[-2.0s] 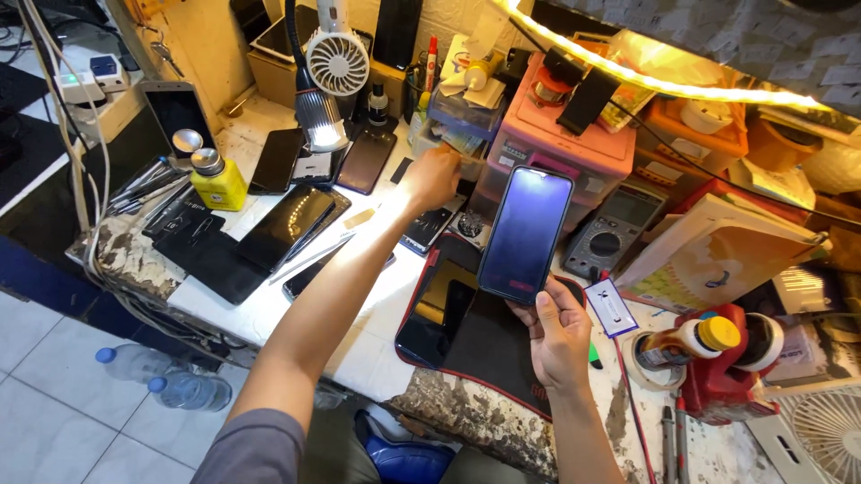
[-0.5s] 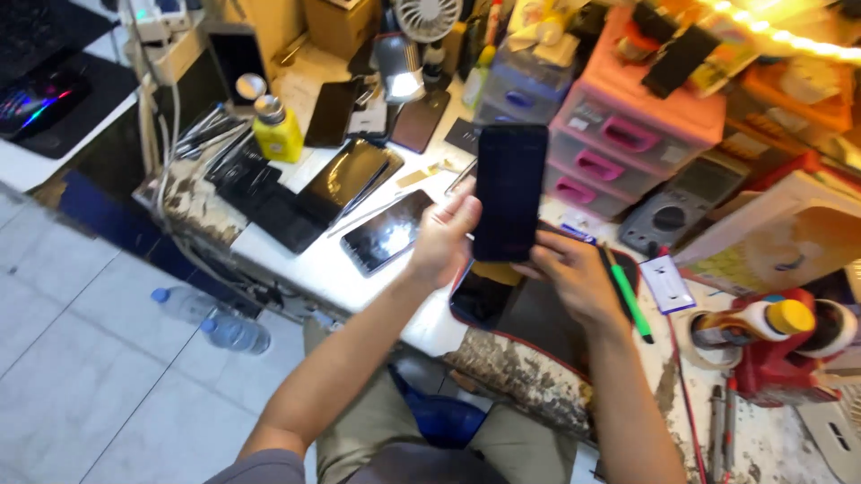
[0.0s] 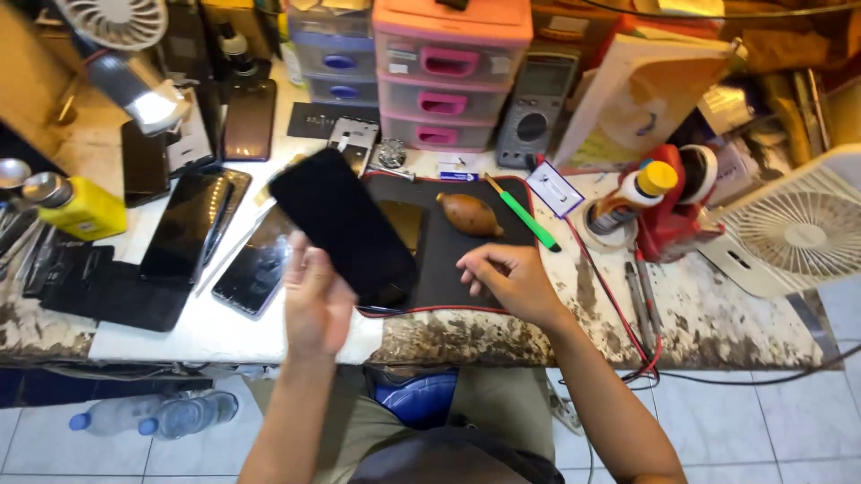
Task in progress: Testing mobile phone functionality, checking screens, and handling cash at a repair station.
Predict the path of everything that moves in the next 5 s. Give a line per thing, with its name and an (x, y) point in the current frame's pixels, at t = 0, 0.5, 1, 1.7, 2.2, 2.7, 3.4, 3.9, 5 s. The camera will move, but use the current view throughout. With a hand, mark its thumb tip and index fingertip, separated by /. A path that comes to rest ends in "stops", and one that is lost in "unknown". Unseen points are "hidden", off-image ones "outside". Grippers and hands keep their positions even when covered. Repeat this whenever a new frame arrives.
black smartphone with dark blue screen: (343, 226) (431, 113) (426, 112) (440, 120) (436, 115) (436, 115) (436, 115) (436, 115) (458, 131)
flat matte black phone: (132, 297) (132, 297) (132, 297) (132, 297) (122, 303) (63, 301) hidden hidden hidden
left hand: (319, 252)/(313, 222) (397, 127)/(396, 104) (396, 122)/(394, 100) (389, 144)/(394, 125) (93, 316)/(60, 324) (22, 345)/(12, 347) outside (246, 231)/(272, 242) (403, 131)/(420, 93)
right hand: (467, 258)/(459, 265) (453, 162)/(449, 139) (473, 166)/(459, 155) (474, 153)/(473, 144) (158, 291)/(117, 270) (81, 320)/(102, 308) outside (406, 188)/(407, 197) (461, 192)/(467, 108)

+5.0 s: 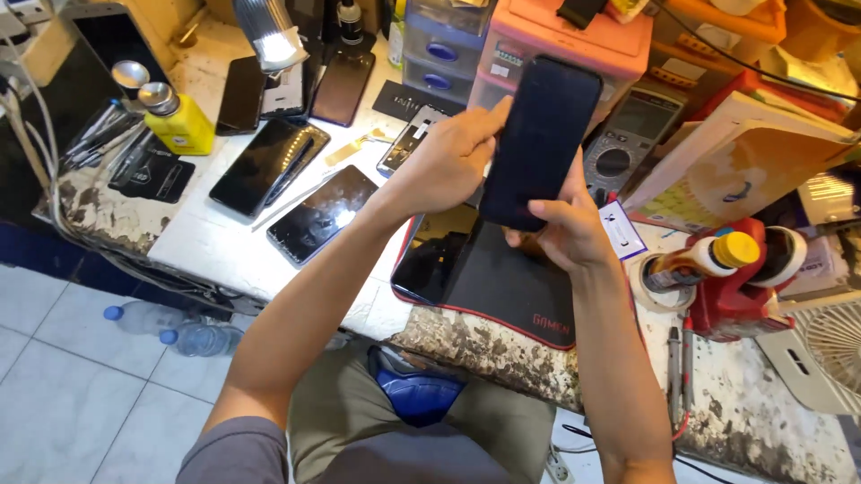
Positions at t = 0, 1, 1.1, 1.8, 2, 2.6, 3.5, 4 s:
black smartphone with dark blue screen: (540, 144) (555, 157) (543, 154) (428, 85) (400, 54) (402, 31) (399, 42) (399, 42)
blue-edged smartphone: (433, 253) (421, 210) (420, 208) (408, 241) (408, 241) (408, 241) (436, 216) (463, 202)
left hand: (487, 130)/(513, 98) (428, 243)/(407, 169) (426, 249)/(404, 174) (459, 132)/(402, 49) (424, 89)/(365, 24) (422, 67)/(363, 13) (446, 255)/(432, 182) (462, 217)/(430, 139)
right hand: (525, 204)/(555, 125) (571, 192)/(563, 143) (579, 171)/(531, 150) (489, 105)/(446, 79) (474, 94)/(441, 80) (481, 222)/(456, 235) (470, 233)/(460, 250) (479, 212)/(463, 194)

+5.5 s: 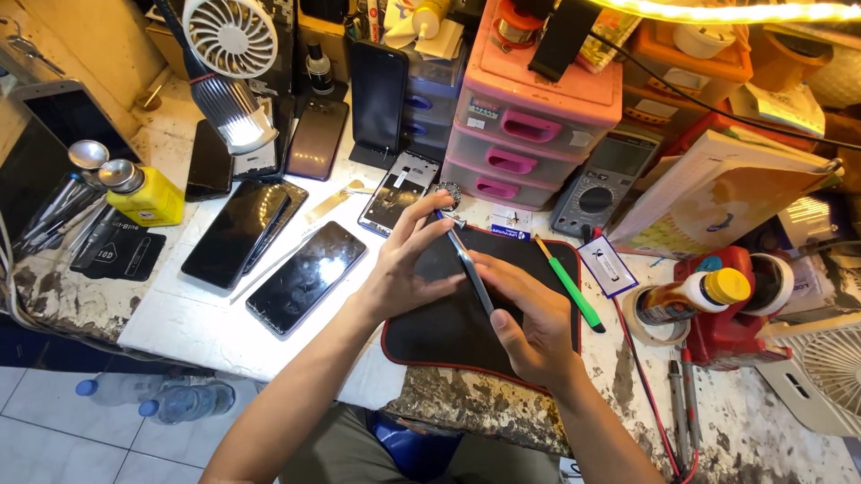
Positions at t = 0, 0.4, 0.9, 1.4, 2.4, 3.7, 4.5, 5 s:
blue-edged smartphone: (470, 269) (415, 239) (338, 235) (323, 235) (336, 235) (449, 277) (457, 281) (453, 294)
white toothbrush: (276, 262) (276, 262) (276, 262) (276, 262) (276, 262) (276, 262) (345, 224) (403, 243)
left hand: (470, 277)/(457, 220) (451, 274)/(391, 205) (409, 255)/(342, 214) (394, 255)/(341, 216) (404, 270)/(358, 199) (446, 303)/(423, 226) (336, 224)/(360, 207) (430, 233)/(440, 231)
right hand: (494, 312)/(477, 266) (443, 248)/(419, 223) (369, 205)/(358, 213) (356, 232)/(348, 218) (377, 219)/(361, 198) (506, 248)/(450, 226) (509, 253)/(443, 233) (501, 245)/(430, 253)

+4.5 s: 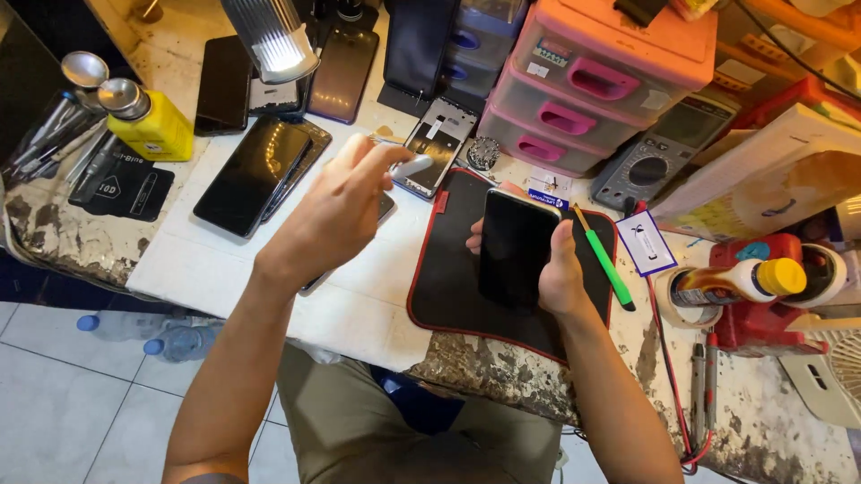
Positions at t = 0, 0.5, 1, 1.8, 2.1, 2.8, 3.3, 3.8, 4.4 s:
blue-edged smartphone: (517, 251) (508, 264) (504, 276) (506, 269) (506, 270) (509, 272) (496, 264) (513, 260) (480, 181)
white toothbrush: (390, 176) (456, 204) (459, 215) (480, 213) (481, 211) (481, 214) (441, 182) (277, 222) (283, 215)
left hand: (378, 175)/(406, 158) (485, 195)/(495, 193) (496, 215)/(492, 218) (508, 210)/(507, 213) (508, 212)/(503, 216) (510, 212)/(502, 218) (469, 178)/(468, 176) (351, 172)/(349, 169) (440, 170)/(467, 159)
right hand: (570, 223)/(491, 194) (558, 213)/(476, 216) (541, 242)/(467, 252) (547, 234)/(477, 246) (545, 237)/(479, 244) (560, 231)/(476, 253) (558, 235)/(466, 250) (562, 212)/(482, 204) (512, 216)/(498, 172)

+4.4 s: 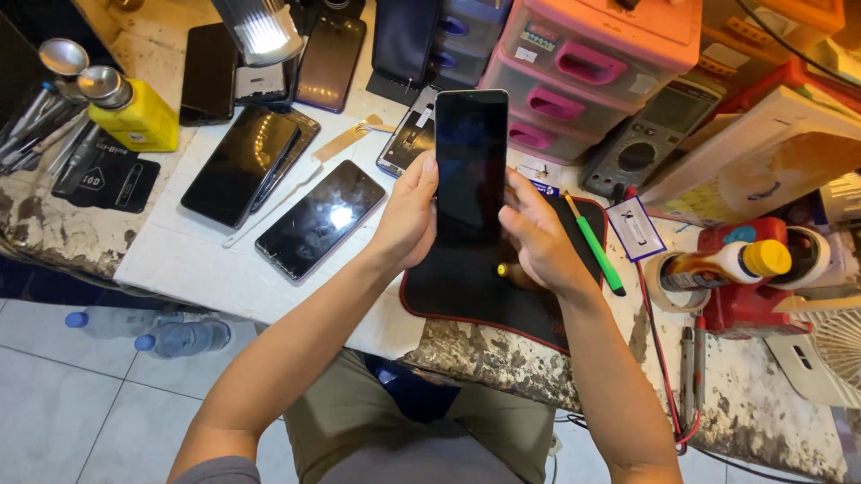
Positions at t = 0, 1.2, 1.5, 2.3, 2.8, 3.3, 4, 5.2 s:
blue-edged smartphone: (471, 168) (454, 157) (461, 159) (457, 159) (454, 158) (466, 170) (463, 163) (458, 161)
left hand: (431, 157)/(457, 147) (417, 151)/(440, 130) (421, 155)/(447, 137) (419, 155)/(444, 134) (416, 155)/(440, 135) (423, 163)/(449, 145) (421, 158)/(447, 144) (420, 157)/(441, 136)
right hand: (503, 202)/(488, 158) (493, 223)/(504, 170) (476, 222)/(487, 173) (490, 223)/(504, 179) (487, 225)/(502, 177) (488, 170)/(494, 111) (466, 240)/(459, 193) (515, 244)/(501, 199)

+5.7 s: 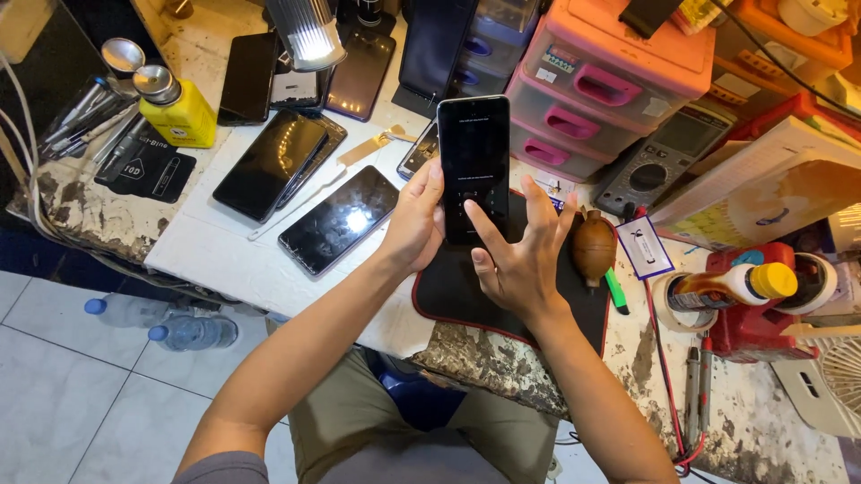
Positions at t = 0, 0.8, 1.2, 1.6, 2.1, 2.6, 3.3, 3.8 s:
blue-edged smartphone: (474, 169) (468, 165) (467, 161) (473, 171) (501, 187) (494, 188) (494, 190) (496, 201)
left hand: (439, 165)/(460, 148) (431, 168)/(451, 148) (432, 171)/(448, 150) (437, 170)/(455, 149) (464, 185)/(483, 165) (458, 182)/(478, 160) (458, 184)/(478, 164) (461, 189)/(481, 172)
right hand: (479, 250)/(471, 204) (494, 266)/(485, 226) (492, 265)/(482, 227) (508, 258)/(499, 218) (487, 225)/(484, 178) (506, 224)/(523, 175) (510, 230)/(514, 188) (527, 219)/(512, 202)

